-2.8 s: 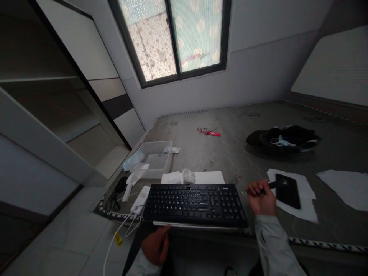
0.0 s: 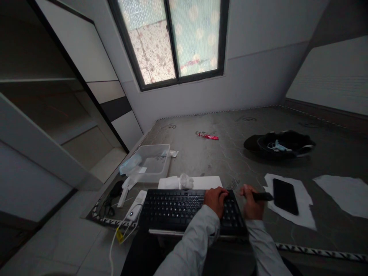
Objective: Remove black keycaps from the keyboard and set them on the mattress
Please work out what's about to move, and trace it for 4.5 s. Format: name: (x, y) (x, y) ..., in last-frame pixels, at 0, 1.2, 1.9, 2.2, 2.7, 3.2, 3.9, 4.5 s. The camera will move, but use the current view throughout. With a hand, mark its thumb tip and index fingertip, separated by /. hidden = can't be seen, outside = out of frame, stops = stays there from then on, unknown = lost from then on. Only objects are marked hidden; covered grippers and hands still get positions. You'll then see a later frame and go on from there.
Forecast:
black-handled prying tool: (260, 197) (270, 194) (262, 193) (264, 191) (256, 187) (238, 190) (245, 180) (238, 169)
small black keycap: hidden hidden hidden hidden hidden (225, 189) (234, 181) (229, 171)
right hand: (245, 186)/(242, 196) (258, 188)/(249, 181) (248, 190)/(250, 175) (248, 194)/(248, 176) (242, 185)/(240, 177) (228, 191)/(227, 188) (237, 181)/(239, 181) (232, 171)/(234, 171)

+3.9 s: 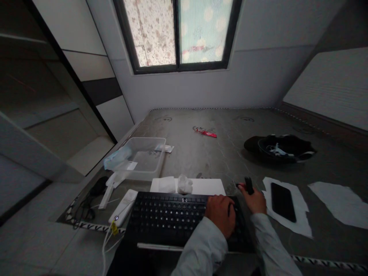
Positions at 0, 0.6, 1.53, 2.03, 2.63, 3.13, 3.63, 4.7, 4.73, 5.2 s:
black-handled prying tool: (249, 186) (237, 171) (230, 157) (233, 157) (263, 179) (292, 211) (273, 204) (259, 210) (259, 210) (261, 221)
small black keycap: (237, 186) (229, 173) (224, 160) stops
left hand: (232, 207)/(235, 205) (233, 205)/(235, 204) (235, 203)/(234, 205) (236, 208)/(235, 208) (229, 206)/(233, 205) (236, 212)/(239, 211) (230, 211)/(240, 211) (237, 215)/(236, 210) (237, 215)/(236, 210) (240, 216)/(238, 211)
right hand: (240, 186)/(241, 185) (231, 173)/(233, 173) (225, 160)/(228, 161) (228, 160)/(231, 161) (254, 174)/(252, 180) (286, 204)/(273, 203) (268, 197)/(259, 201) (247, 205)/(245, 214) (247, 206)/(245, 215) (247, 212)/(247, 223)

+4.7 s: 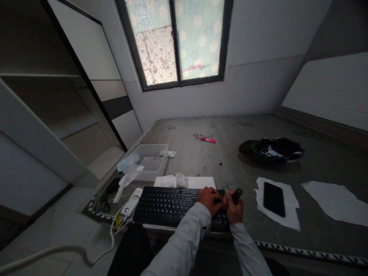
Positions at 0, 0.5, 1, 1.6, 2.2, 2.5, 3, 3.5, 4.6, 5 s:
black-handled prying tool: (236, 195) (237, 204) (236, 199) (236, 193) (228, 192) stops
left hand: (223, 204)/(223, 200) (225, 205)/(224, 201) (219, 194)/(219, 193) (218, 196)/(218, 189) (221, 197)/(219, 190) (220, 196)/(218, 188) (218, 195)/(217, 186) stops

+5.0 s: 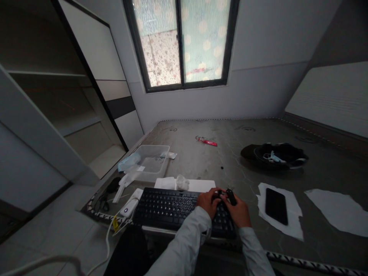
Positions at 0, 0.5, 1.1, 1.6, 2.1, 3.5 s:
black-handled prying tool: (231, 197) (232, 196) (239, 191) (229, 179) (231, 170) (232, 166)
long black keycap: (220, 193) (220, 192) (225, 187) (219, 179) (224, 172) (223, 171)
left hand: (220, 201)/(222, 189) (221, 200)/(220, 189) (219, 199)/(222, 197) (220, 200)/(223, 199) (224, 201)/(227, 201) (224, 198)/(224, 199)
right hand: (222, 195)/(223, 192) (222, 195)/(223, 190) (226, 190)/(230, 188) (222, 180)/(225, 183) (226, 173)/(230, 175) (227, 168)/(232, 172)

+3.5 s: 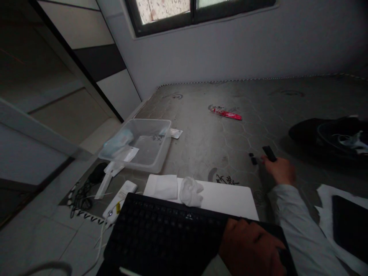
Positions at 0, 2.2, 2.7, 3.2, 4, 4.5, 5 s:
black-handled prying tool: (270, 155) (338, 243) outside outside outside outside outside
right hand: (261, 157)/(267, 163) (321, 236)/(294, 222) (366, 255)/(313, 233) outside/(348, 266) outside outside outside

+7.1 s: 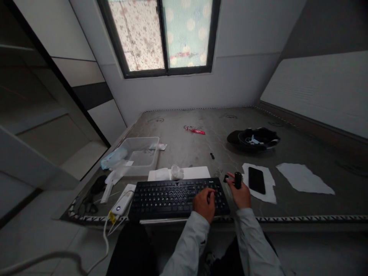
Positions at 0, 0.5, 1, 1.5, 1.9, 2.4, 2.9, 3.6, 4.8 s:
black-handled prying tool: (238, 180) (231, 169) (224, 162) (220, 159) (221, 159) (221, 159) (231, 152) (236, 174) (225, 173)
long black keycap: (225, 179) (221, 169) (217, 164) stops
left hand: (212, 194)/(216, 193) (213, 196)/(217, 195) (213, 197)/(218, 196) (215, 199)/(219, 199) (215, 199)/(219, 199) (215, 199)/(219, 199) (213, 196)/(218, 196) (215, 193)/(214, 187) (210, 191)/(212, 186)
right hand: (227, 179)/(228, 174) (223, 170)/(224, 168) (219, 164)/(221, 165) (216, 162)/(219, 163) (216, 162)/(219, 163) (217, 161)/(219, 163) (225, 149)/(222, 155) (231, 167)/(229, 175) (219, 169)/(217, 177)

